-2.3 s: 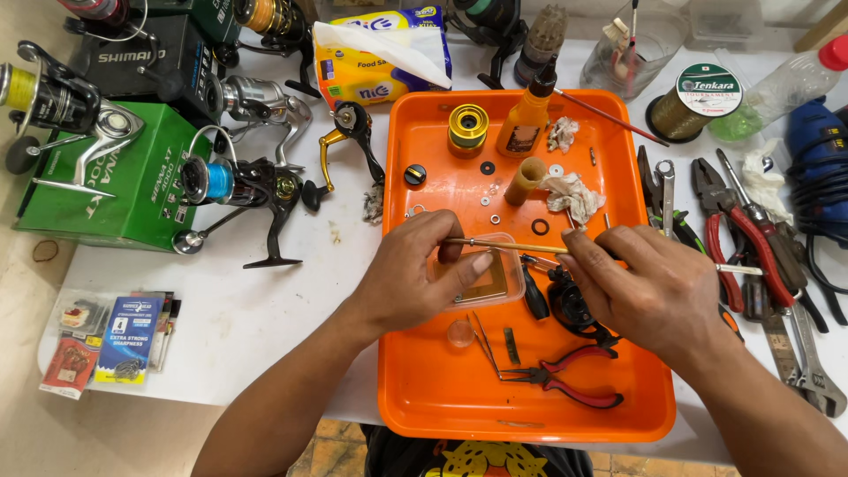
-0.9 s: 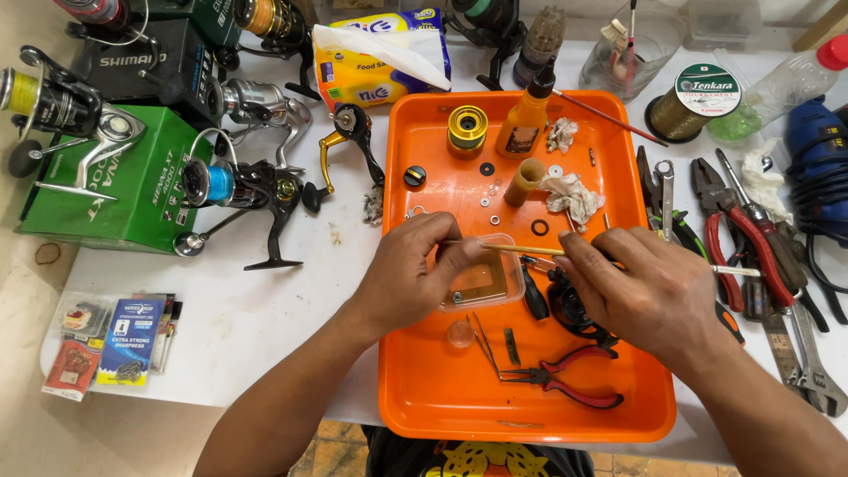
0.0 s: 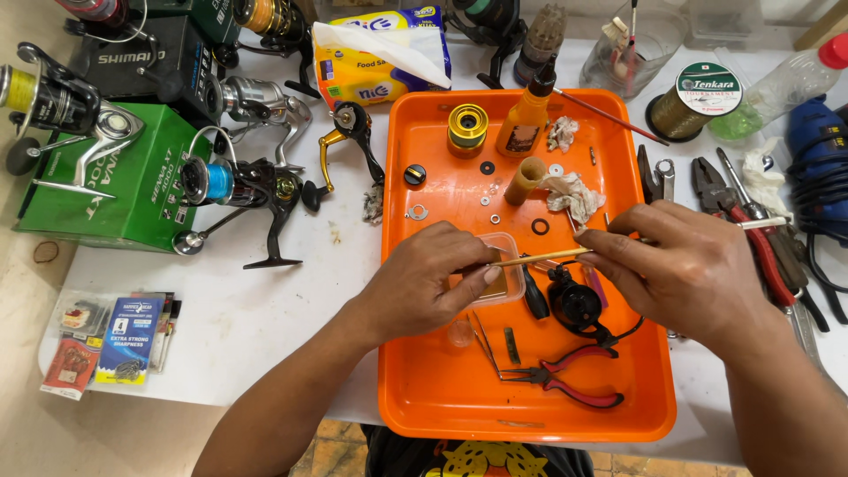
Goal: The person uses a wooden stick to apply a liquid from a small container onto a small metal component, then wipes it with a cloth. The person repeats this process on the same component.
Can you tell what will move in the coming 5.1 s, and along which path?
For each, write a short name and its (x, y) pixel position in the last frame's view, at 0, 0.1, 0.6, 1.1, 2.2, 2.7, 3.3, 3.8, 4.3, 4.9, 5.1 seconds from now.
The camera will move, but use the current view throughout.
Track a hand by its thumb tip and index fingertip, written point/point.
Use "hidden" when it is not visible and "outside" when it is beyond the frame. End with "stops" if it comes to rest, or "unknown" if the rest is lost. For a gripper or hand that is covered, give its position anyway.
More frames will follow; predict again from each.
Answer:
thin wooden brush stick: (610, 248) (609, 252) (658, 207) (676, 185) (686, 192) (642, 240) (637, 242) (615, 249) (609, 254) (603, 256) (604, 260)
small metal bearing: (490, 265) (493, 269) hidden hidden hidden (479, 233) (477, 233) (485, 239) (487, 249) (487, 253) (488, 257)
left hand: (495, 272)/(487, 276) (495, 275)/(495, 278) (478, 258)/(484, 252) (473, 272)/(474, 269) (481, 263)/(484, 261) (472, 233)/(473, 229) (468, 233)/(465, 229) (487, 247)/(479, 223) (489, 243)/(467, 265) (497, 265)/(462, 268) (489, 247)/(456, 267)
right hand: (585, 255)/(583, 236) (591, 258)/(588, 245) (664, 206)/(663, 194) (684, 185)/(680, 167) (693, 191)/(687, 186) (624, 241)/(635, 239) (614, 244)/(625, 241) (585, 252)/(596, 247) (576, 258)/(589, 252) (577, 260)/(587, 253) (571, 264)/(582, 257)

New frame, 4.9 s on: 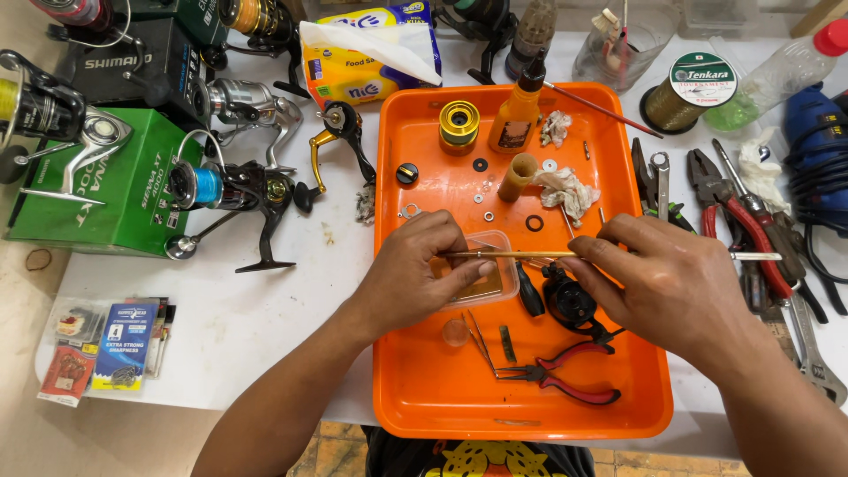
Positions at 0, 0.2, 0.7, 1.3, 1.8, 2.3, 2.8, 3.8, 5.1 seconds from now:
thin wooden brush stick: (596, 254) (597, 258) (598, 252) (595, 252) (596, 255) (595, 253) (597, 254) (597, 253) (689, 183)
small metal bearing: (480, 253) (481, 258) (483, 253) (482, 256) (486, 261) (485, 258) (483, 256) (484, 257) (585, 154)
left hand: (490, 265)/(455, 269) (480, 247)/(448, 268) (487, 276)/(450, 272) (475, 272)/(448, 272) (486, 258)/(461, 276) (497, 287)/(450, 277) (489, 267)/(452, 270) (492, 288)/(450, 272) (450, 248)/(435, 221)
right hand: (570, 259)/(580, 251) (564, 263)/(575, 255) (573, 257)/(581, 248) (576, 260)/(581, 248) (576, 263)/(578, 250) (579, 260)/(583, 248) (577, 261)/(579, 246) (580, 260)/(587, 248) (688, 187)/(695, 170)

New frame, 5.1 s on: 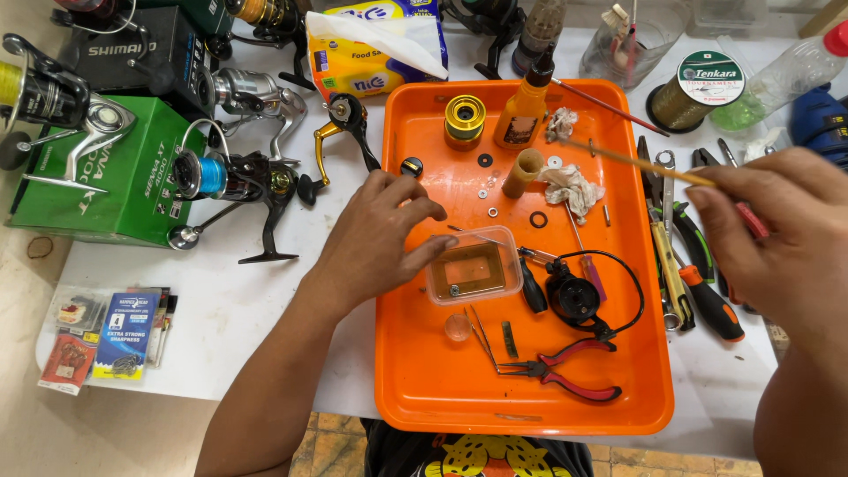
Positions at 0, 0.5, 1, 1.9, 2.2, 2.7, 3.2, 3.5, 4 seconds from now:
thin wooden brush stick: (696, 180) hidden hidden (594, 306) (588, 295) (602, 278) stops
small metal bearing: (591, 150) hidden hidden (454, 285) (458, 266) stops
left hand: (453, 241)/(439, 215) (443, 243)/(449, 233) (450, 251)/(456, 225) (455, 314)/(481, 227) (454, 315)/(479, 229) (464, 334)/(464, 264) (469, 334)/(475, 264) (470, 330)/(471, 262) (471, 327)/(468, 265)

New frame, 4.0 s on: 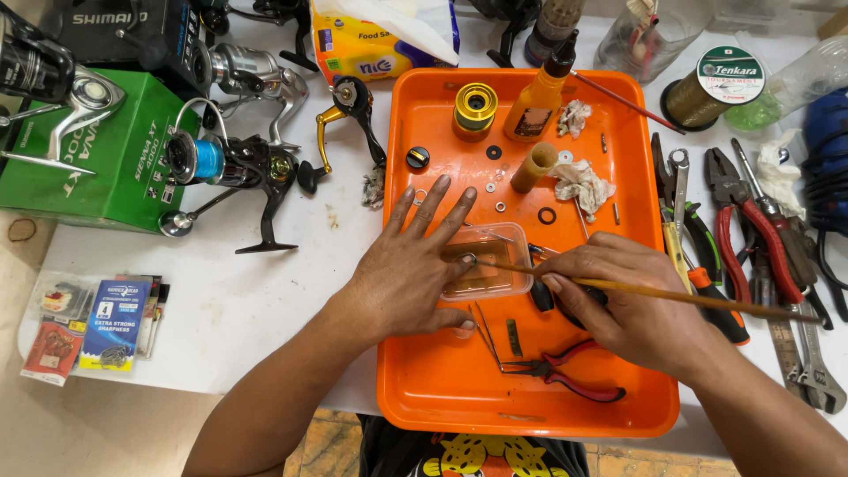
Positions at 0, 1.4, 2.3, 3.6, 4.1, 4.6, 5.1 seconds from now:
thin wooden brush stick: (629, 288) (695, 247) (610, 240) stops
small metal bearing: (470, 260) hidden (475, 264) (506, 281) (504, 274) (497, 269) (500, 266)
yellow utility knife: (676, 260) (676, 260) (680, 271) (586, 276) (535, 321) (565, 276) (531, 276)
left hand: (477, 325)/(475, 260) (467, 263)/(484, 259) (470, 264)/(466, 267) (488, 283)/(488, 275) (507, 293)/(500, 257) (496, 278)/(497, 253) (497, 272)/(502, 251)
right hand: (548, 284)/(537, 271) (679, 237)/(671, 218) (676, 252)/(685, 245) (545, 295)/(548, 266) (531, 291)/(516, 268) (539, 291)/(540, 239) (532, 285)/(506, 270)

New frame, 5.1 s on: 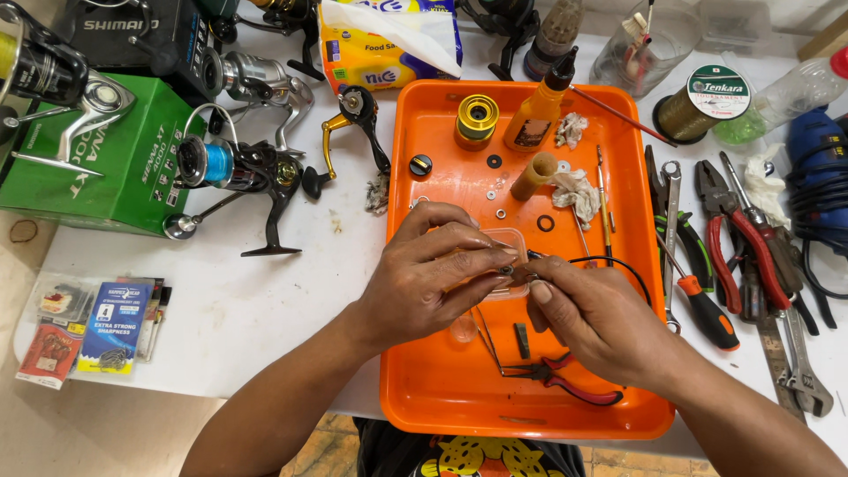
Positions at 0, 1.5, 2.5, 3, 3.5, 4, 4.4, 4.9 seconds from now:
yellow utility knife: (537, 281) (530, 278) (526, 275) (526, 273) (555, 279) (521, 279) (515, 279) (515, 285)
left hand: (504, 277)/(509, 256) (508, 281)/(510, 258) (505, 279)/(515, 254) (505, 278)/(511, 256) (498, 264)/(508, 260) (502, 262)/(506, 264) (502, 262)/(502, 267) (503, 268)/(506, 276)
right hand: (536, 291)/(510, 277) (534, 289)/(499, 261) (530, 285)/(497, 271) (532, 283)/(498, 269) (538, 289)/(531, 249) (523, 286)/(505, 241) (522, 287)/(500, 245) (526, 295)/(497, 250)

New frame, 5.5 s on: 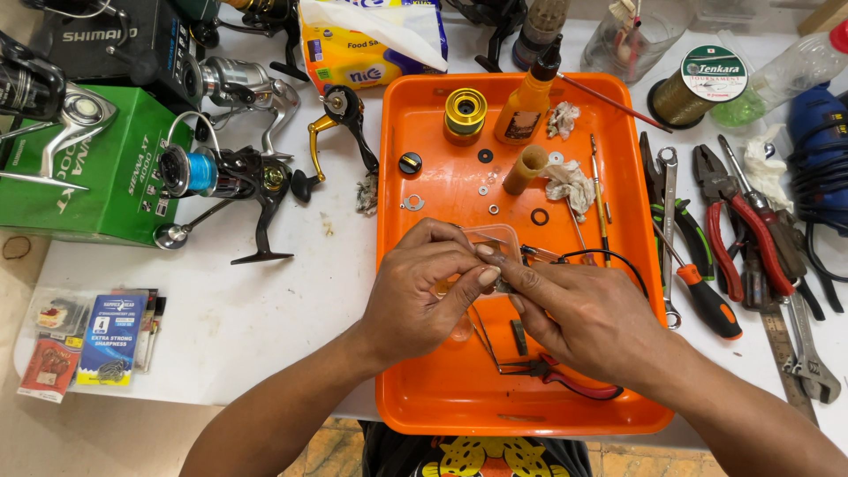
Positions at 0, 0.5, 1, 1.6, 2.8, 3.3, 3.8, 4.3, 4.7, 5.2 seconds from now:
left hand: (493, 273)/(488, 287) (495, 276)/(488, 290) (496, 284)/(493, 279) (491, 281)/(493, 281) (498, 287)/(491, 291) stops
right hand: (519, 298)/(492, 256) (522, 293)/(494, 257) (521, 296)/(491, 255) (526, 302)/(492, 254) (528, 304)/(489, 262) (525, 308)/(493, 258) (525, 307)/(491, 262) (525, 313)/(492, 264) stops

